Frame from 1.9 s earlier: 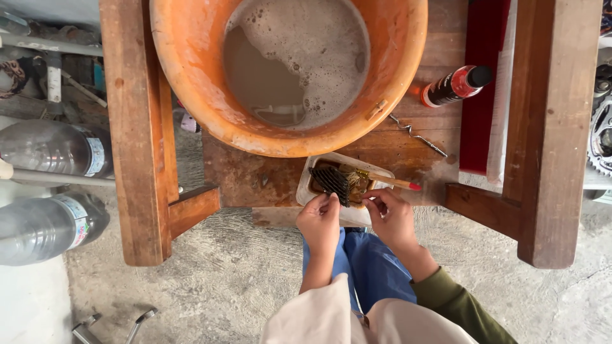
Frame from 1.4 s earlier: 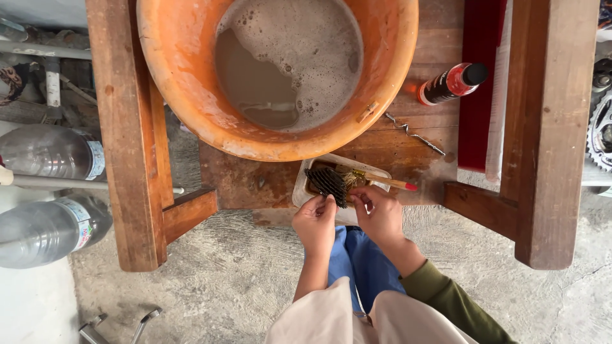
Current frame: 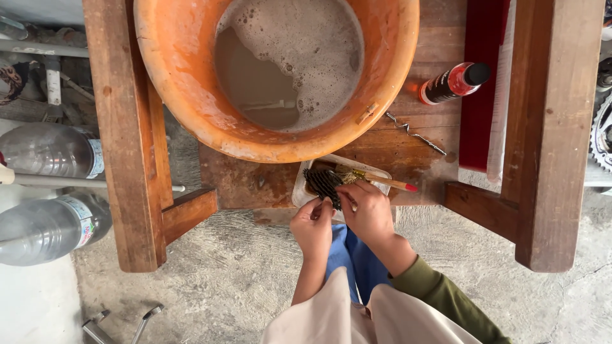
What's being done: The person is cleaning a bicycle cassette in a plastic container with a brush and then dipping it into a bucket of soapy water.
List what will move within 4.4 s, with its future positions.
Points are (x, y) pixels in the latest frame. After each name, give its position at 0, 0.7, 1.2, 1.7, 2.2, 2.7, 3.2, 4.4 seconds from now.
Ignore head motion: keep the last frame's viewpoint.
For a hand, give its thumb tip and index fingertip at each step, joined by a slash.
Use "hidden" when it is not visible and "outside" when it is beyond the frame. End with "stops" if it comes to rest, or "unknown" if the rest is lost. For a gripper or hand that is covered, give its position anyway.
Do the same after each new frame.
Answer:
bicycle cassette: (324, 185) (329, 182) (331, 181) (333, 181) (336, 183) (346, 184) (348, 186) (338, 188)
thin cleaning pick: (337, 189) (361, 192) (355, 185) (363, 195) (360, 194) (361, 189) (370, 193) (360, 203)
left hand: (328, 199)/(329, 198) (325, 191)/(326, 194) (327, 190)/(329, 192) (333, 190)/(335, 190) (334, 193)/(335, 193) (357, 202)/(354, 200) (355, 204)/(351, 200) (345, 203)/(343, 201)
right hand: (342, 195)/(340, 190) (365, 194)/(365, 194) (362, 191)/(360, 188) (368, 200)/(368, 197) (364, 199)/(362, 197) (364, 193)/(363, 190) (375, 202)/(376, 199) (365, 211)/(365, 206)

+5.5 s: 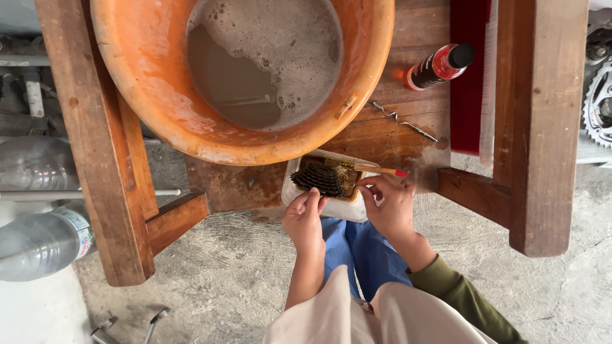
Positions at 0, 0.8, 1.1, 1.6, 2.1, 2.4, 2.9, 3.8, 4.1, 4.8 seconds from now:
bicycle cassette: (318, 180) (318, 178) (318, 185) (320, 186) (319, 186) (320, 188) (323, 190) (326, 187) (319, 189) (258, 187)
twisted metal wire hook: (404, 122) (404, 122) (404, 122) (404, 122) (404, 122) (404, 122) (404, 122) (404, 122) (404, 122) (383, 100)
thin cleaning pick: (356, 184) (337, 180) (355, 189) (348, 184) (343, 190) (346, 191) (343, 182) (341, 180) (388, 146) hidden
left hand: (314, 190)/(317, 192) (318, 188)/(322, 189) (316, 197)/(319, 197) (320, 200)/(322, 200) (321, 203)/(324, 203) (322, 204)/(325, 204) (327, 205)/(328, 204) (330, 207)/(328, 203) (317, 202)/(315, 199) (226, 217)/(236, 210)
right hand: (360, 190)/(360, 188) (343, 184)/(340, 180) (360, 194)/(359, 189) (356, 190)/(353, 186) (348, 198)/(349, 197) (350, 196)/(349, 192) (348, 190)/(347, 186) (348, 186)/(346, 182) (392, 151)/(392, 144) (399, 114)/(403, 109)

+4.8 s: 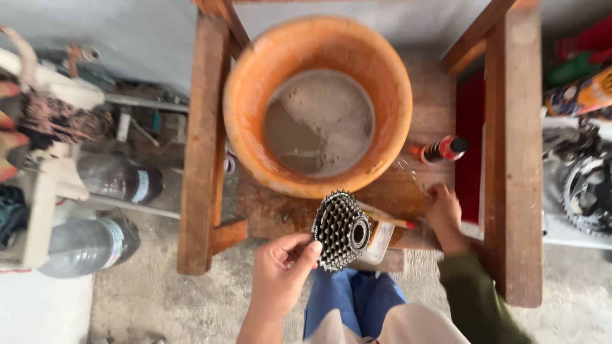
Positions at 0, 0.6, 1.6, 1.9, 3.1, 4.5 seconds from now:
bicycle cassette: (340, 230) (296, 139) (295, 138) (292, 139) (303, 140) (329, 105)
twisted metal wire hook: (416, 180) (321, 145) (322, 138) (322, 132) (330, 139) (367, 114)
left hand: (317, 247)/(320, 243) (280, 147)/(278, 145) (238, 213)/(233, 203) (230, 244)/(225, 237) (263, 165)/(260, 151) (310, 141)/(310, 134)
right hand: (428, 194)/(431, 190) (337, 149)/(341, 148) (324, 136)/(329, 139) (326, 131)/(331, 140) (331, 138)/(338, 147) (382, 121)/(384, 122)

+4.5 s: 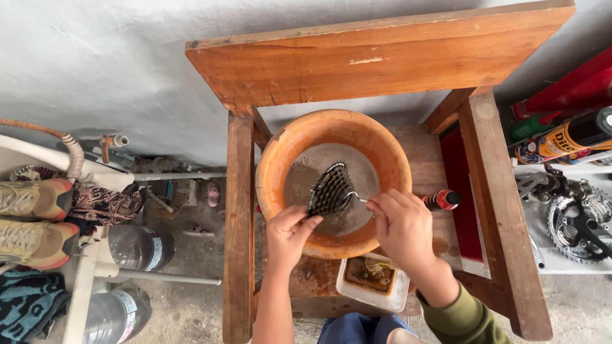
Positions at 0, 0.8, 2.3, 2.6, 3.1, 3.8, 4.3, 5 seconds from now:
bicycle cassette: (331, 191) (351, 196) (348, 207) (338, 221) (342, 237) (357, 272) (353, 265) (359, 261)
twisted metal wire hook: (361, 200) (376, 195) (370, 212) (381, 216) (424, 237) (403, 226) (410, 226) (410, 226)
thin cleaning pick: hidden hidden hidden hidden hidden hidden (409, 240) (370, 267)
left hand: (319, 217)/(318, 211) (354, 238)/(341, 219) (336, 227)/(336, 220) (333, 228)/(333, 223) (345, 258)/(341, 250) (363, 287)/(358, 282) (359, 278)/(354, 273) (367, 274)/(362, 272)
right hand: (373, 204)/(375, 206) (388, 195)/(391, 196) (385, 211)/(390, 212) (395, 217)/(395, 211) (428, 239)/(429, 235) (398, 240)/(398, 235) (410, 243)/(411, 236) (373, 273)/(372, 265)

